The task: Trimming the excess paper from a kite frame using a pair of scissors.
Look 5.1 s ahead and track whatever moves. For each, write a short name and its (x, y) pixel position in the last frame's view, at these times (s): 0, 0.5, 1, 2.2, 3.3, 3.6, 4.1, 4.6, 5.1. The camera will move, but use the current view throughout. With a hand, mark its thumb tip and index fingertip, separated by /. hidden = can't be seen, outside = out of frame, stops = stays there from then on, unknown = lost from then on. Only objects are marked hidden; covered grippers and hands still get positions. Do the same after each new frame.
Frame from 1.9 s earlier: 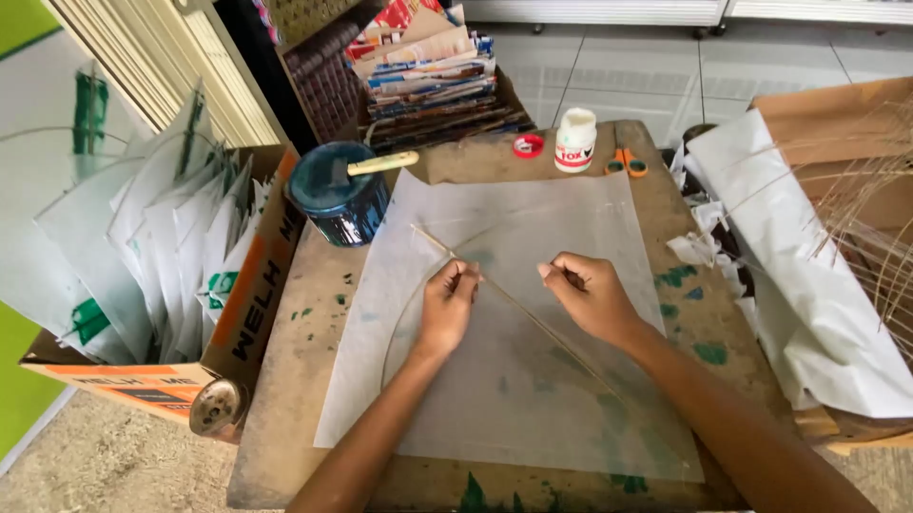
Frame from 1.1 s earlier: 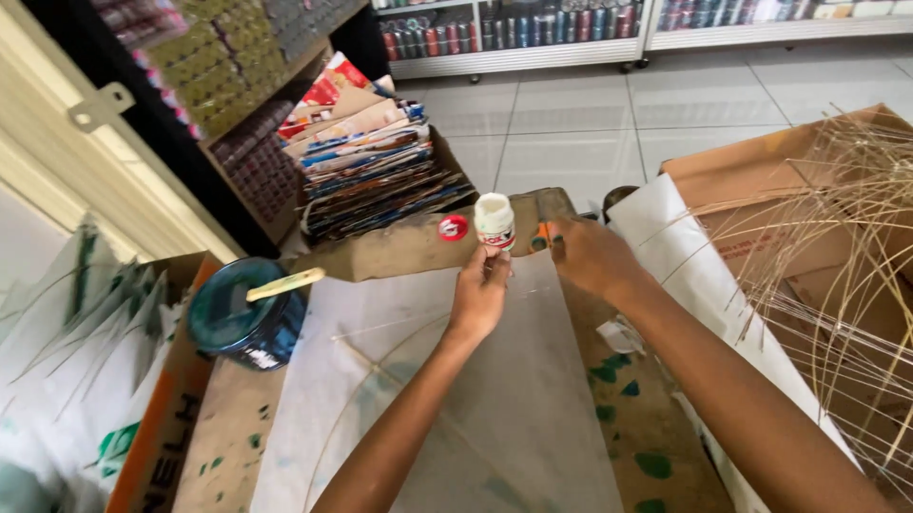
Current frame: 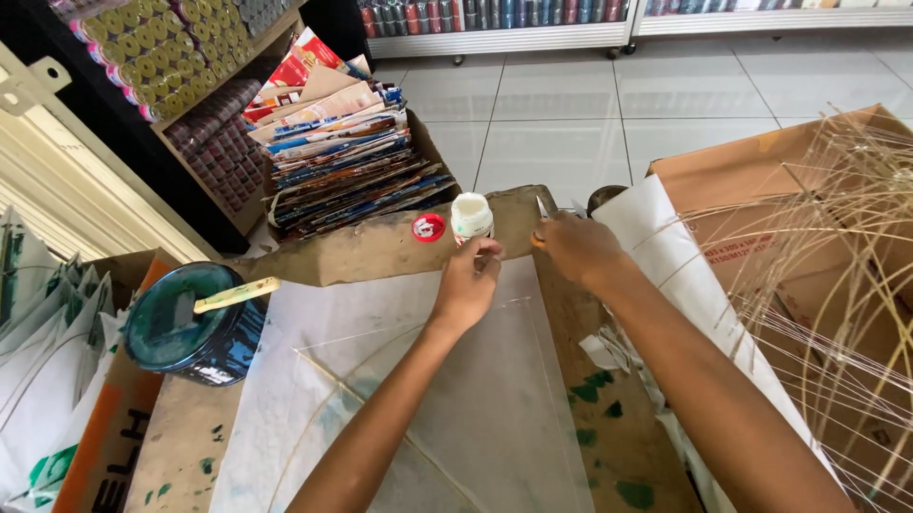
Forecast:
orange-handled scissors: (545, 214) (540, 223) (503, 232) (567, 248) (579, 234) (559, 240) (555, 235) (532, 242) (553, 238)
white kite paper with bamboo frame: (407, 399) (407, 399) (407, 399) (458, 267) (519, 262) (540, 255) (522, 271) (516, 281) (498, 299)
left hand: (496, 260)/(502, 251) (503, 247)/(507, 247) (512, 237)/(513, 236) (530, 319)/(519, 272) (512, 319)/(495, 269) (519, 304)/(505, 259) (473, 307)/(461, 265) (472, 319)/(460, 280) (486, 339)/(483, 291)
right hand: (546, 248)/(549, 244) (551, 255)/(544, 233) (512, 277)/(502, 268) (555, 280)/(563, 239) (561, 265)/(568, 217) (544, 268)/(547, 233) (541, 264)/(543, 225) (521, 270)/(525, 234) (541, 268)/(549, 234)

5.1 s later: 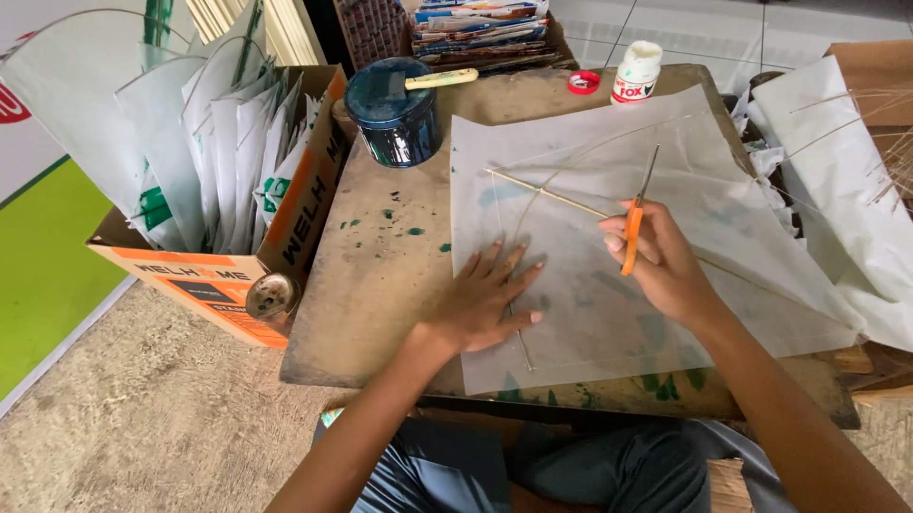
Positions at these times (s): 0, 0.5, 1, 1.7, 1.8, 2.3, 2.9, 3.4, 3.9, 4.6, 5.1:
orange-handled scissors: (636, 211) (649, 222) (675, 210) (614, 226) (618, 230) (646, 217) (644, 229) (635, 203) (632, 200) (632, 209) (645, 206)
white kite paper with bamboo frame: (625, 239) (582, 247) (576, 250) (563, 241) (568, 246) (578, 246) (592, 270) (554, 274) (536, 245) stops
left hand: (541, 315)/(539, 266) (518, 340)/(506, 287) (524, 258)/(521, 221) (568, 287)/(537, 240) (574, 305)/(556, 247) (549, 325)/(547, 263) (585, 327)/(578, 270) (575, 356)/(568, 293) (607, 306)/(574, 248) (606, 306)/(583, 250) (610, 321)/(607, 261)
right hand: (613, 245)/(622, 211) (614, 250)/(636, 218) (642, 232)/(664, 198) (588, 253)/(602, 222) (588, 255)/(605, 227) (617, 240)/(630, 204) (610, 247)/(636, 221) (604, 228)/(620, 194) (606, 231)/(614, 194) (607, 241)/(611, 202) (624, 236)/(618, 206)

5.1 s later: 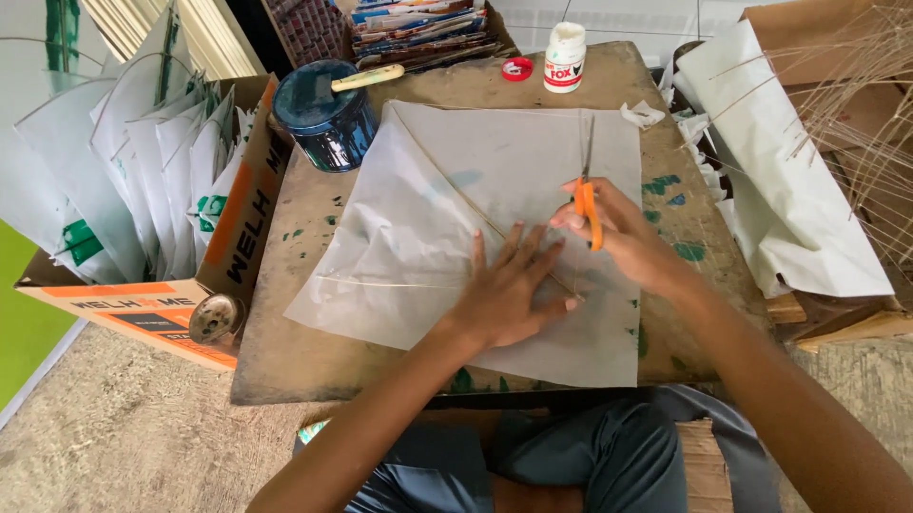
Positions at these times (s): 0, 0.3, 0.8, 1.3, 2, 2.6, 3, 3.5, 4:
orange-handled scissors: (586, 187) (607, 186) (626, 197) (629, 196) (673, 182) (696, 217) (706, 217) (706, 230) (702, 305)
white kite paper with bamboo frame: (488, 231) (486, 228) (487, 226) (498, 227) (512, 227) (503, 210) (501, 201) stops
left hand: (567, 304)/(559, 245) (565, 316)/(559, 264) (569, 335)/(567, 276) (541, 280)/(539, 230) (557, 315)/(554, 256) (616, 343)/(610, 287) (615, 332)/(617, 276) (609, 322)/(608, 308) (599, 289)/(600, 284)
right hand: (567, 218)/(563, 189) (588, 209)/(583, 195) (612, 211)/(607, 218) (605, 219)/(605, 203) (650, 198)/(637, 195) (676, 232)/(667, 232) (685, 230)/(672, 233) (695, 244)/(672, 255) (696, 314)/(685, 344)

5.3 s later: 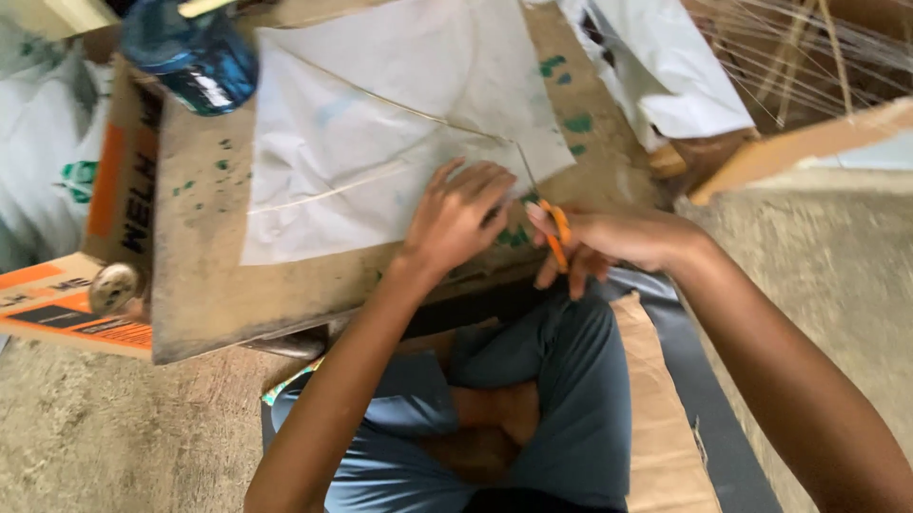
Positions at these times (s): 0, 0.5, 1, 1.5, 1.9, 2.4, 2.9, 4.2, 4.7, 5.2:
orange-handled scissors: (546, 214) (550, 236) (547, 234) (546, 234) (545, 235) (541, 238) (542, 238) (547, 240) (548, 236) (543, 232)
left hand: (502, 203)/(512, 180) (508, 211)/(515, 201) (511, 208)/(513, 202) (511, 209)/(514, 204) (514, 210)/(515, 205) (514, 217)/(515, 211) (514, 222)/(514, 207) (503, 229)/(506, 230) (504, 230)/(509, 228) (508, 231)/(513, 227)
right hand: (535, 210)/(540, 247) (537, 236)/(542, 276) (530, 239)/(546, 276) (530, 245)/(546, 278) (530, 249)/(545, 278) (528, 253)/(541, 284) (528, 251)/(541, 282) (535, 253)/(541, 282) (529, 240)/(544, 274) (527, 238)/(540, 272)

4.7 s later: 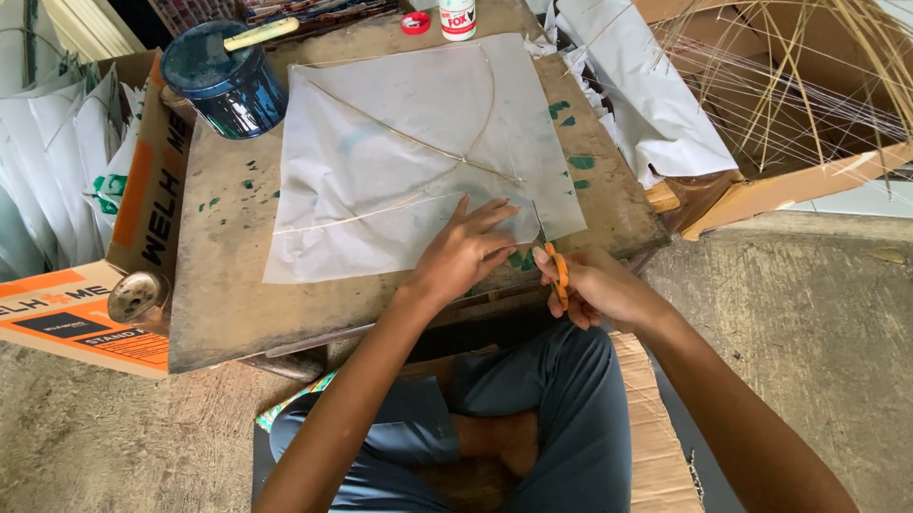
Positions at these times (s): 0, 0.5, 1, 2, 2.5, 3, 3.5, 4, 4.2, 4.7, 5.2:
orange-handled scissors: (551, 252) (547, 248) (547, 249) (545, 244) (543, 242) (543, 242) stops
left hand: (509, 246)/(514, 244) (513, 247)/(518, 244) (501, 221)/(488, 187) (514, 231)/(485, 189) (513, 226)/(485, 190) (512, 227)/(485, 190) (513, 228)/(484, 192) (513, 228)/(484, 193) (513, 228)/(484, 192) (514, 231)/(483, 191) (518, 235)/(484, 194)
right hand: (535, 254)/(546, 288) (532, 253)/(542, 286) (533, 255)/(541, 286) (526, 242)/(539, 277) (526, 241)/(536, 273) (526, 247)/(535, 274) (526, 232)/(535, 265) (523, 233)/(534, 265) (523, 235)/(535, 266) (524, 236)/(534, 267) (525, 228)/(532, 264)

